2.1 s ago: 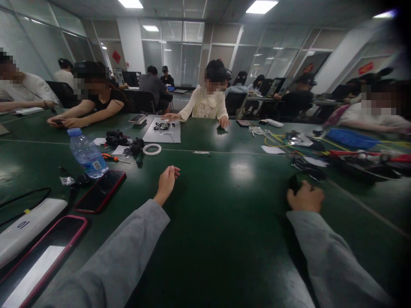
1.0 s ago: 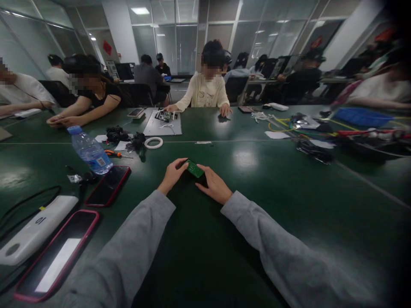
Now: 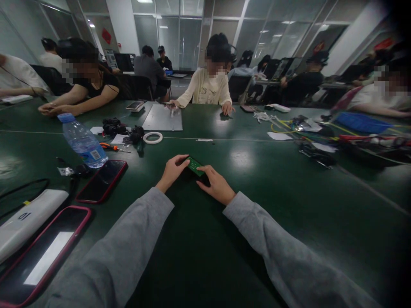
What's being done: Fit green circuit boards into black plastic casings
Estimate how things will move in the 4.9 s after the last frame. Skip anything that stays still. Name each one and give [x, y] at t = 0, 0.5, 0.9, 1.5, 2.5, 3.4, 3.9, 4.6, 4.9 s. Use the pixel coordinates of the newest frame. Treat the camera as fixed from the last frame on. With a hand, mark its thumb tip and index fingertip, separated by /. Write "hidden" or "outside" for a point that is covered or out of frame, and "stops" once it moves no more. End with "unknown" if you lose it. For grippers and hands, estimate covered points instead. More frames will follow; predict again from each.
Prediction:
green circuit board: [196, 167] [197, 165] [197, 168] [197, 168] [198, 166] [194, 172] [192, 169] [189, 164] [188, 163]
black plastic casing: [196, 170] [199, 170] [199, 172] [199, 172] [200, 170] [198, 168] [198, 170] [210, 163] [211, 164]
left hand: [189, 161]/[190, 156] [189, 161]/[189, 155] [189, 161]/[189, 155] [190, 161]/[189, 155] [190, 162]/[190, 156] [188, 163]/[189, 158] [187, 163]/[187, 161] [181, 157]/[178, 154] [197, 170]/[184, 151]
right hand: [199, 182]/[198, 169] [200, 181]/[203, 163] [201, 180]/[202, 162] [201, 180]/[202, 163] [204, 180]/[203, 163] [197, 186]/[197, 166] [198, 183]/[197, 165] [207, 172]/[212, 158] [209, 172]/[214, 158]

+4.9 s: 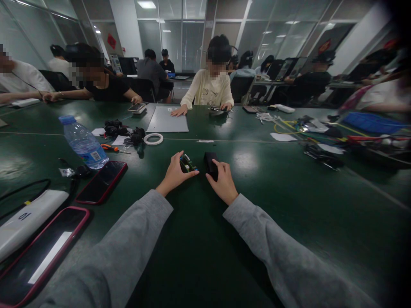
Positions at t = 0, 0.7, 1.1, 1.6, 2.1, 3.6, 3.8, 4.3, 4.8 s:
green circuit board: [187, 164] [186, 163] [175, 156] [172, 155] [170, 156] [174, 155] [174, 156] [174, 155] [178, 156]
left hand: [196, 172]/[184, 152] [195, 172]/[184, 152] [172, 151]/[175, 149] [160, 148]/[178, 152] [158, 149]/[177, 152] [162, 149]/[179, 152] [162, 148]/[179, 152] [162, 148]/[179, 152] [170, 150]/[180, 152]
right hand: [208, 174]/[213, 159] [209, 174]/[214, 159] [209, 174]/[213, 160] [216, 167]/[214, 160] [218, 165]/[217, 160] [210, 172]/[213, 167] [208, 172]/[213, 168] [208, 172]/[216, 172] [213, 173]/[216, 167]

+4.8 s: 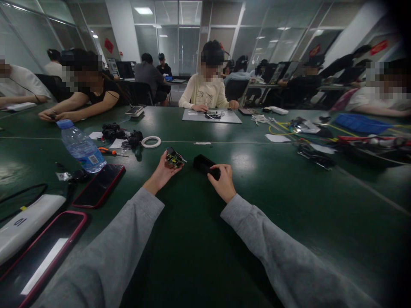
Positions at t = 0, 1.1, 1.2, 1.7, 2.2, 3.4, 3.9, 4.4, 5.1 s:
green circuit board: [175, 158] [180, 161] [180, 161] [181, 163] [184, 161] [174, 159] stops
left hand: [167, 152]/[177, 154] [179, 163]/[179, 155] [179, 163]/[179, 155] [187, 169]/[181, 156] [190, 170]/[183, 151] [167, 155]/[185, 156] [171, 156]/[185, 155] [167, 155]/[182, 153] [164, 153]/[178, 154]

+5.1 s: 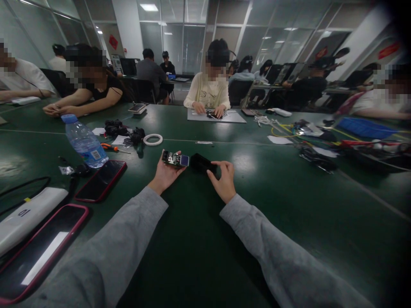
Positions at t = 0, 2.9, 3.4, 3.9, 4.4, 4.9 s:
green circuit board: [176, 159] [193, 163] [192, 163] [193, 163] [190, 166] [185, 167]
right hand: [210, 171]/[212, 164] [193, 172]/[199, 160] [194, 172]/[199, 160] [194, 172]/[199, 160] [197, 174]/[192, 163] [189, 178]/[188, 162]

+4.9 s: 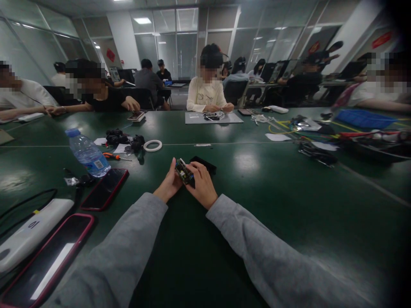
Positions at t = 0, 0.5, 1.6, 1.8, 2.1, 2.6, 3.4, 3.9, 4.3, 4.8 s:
right hand: [189, 181]/[186, 166] [179, 189]/[183, 168] [179, 190]/[182, 178] [178, 190]/[182, 177] [178, 188]/[182, 179] [178, 189]/[180, 180] [178, 189]/[182, 177] [179, 188]/[180, 176] [180, 185]/[182, 170] [180, 185]/[181, 173]

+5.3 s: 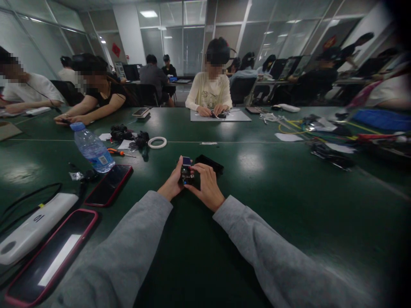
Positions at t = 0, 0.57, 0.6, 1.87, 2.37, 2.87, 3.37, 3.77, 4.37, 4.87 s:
left hand: [182, 157]/[192, 161] [185, 158]/[193, 161] [186, 159]/[193, 161] [187, 162]/[189, 160] [188, 164]/[189, 160] [188, 164]/[189, 159] [188, 164]/[190, 159] [189, 165]/[192, 156] [194, 165]/[197, 159] [190, 161]/[196, 159]
right hand: [186, 184]/[192, 167] [186, 185]/[192, 167] [186, 184]/[193, 166] [188, 221]/[180, 228] unknown

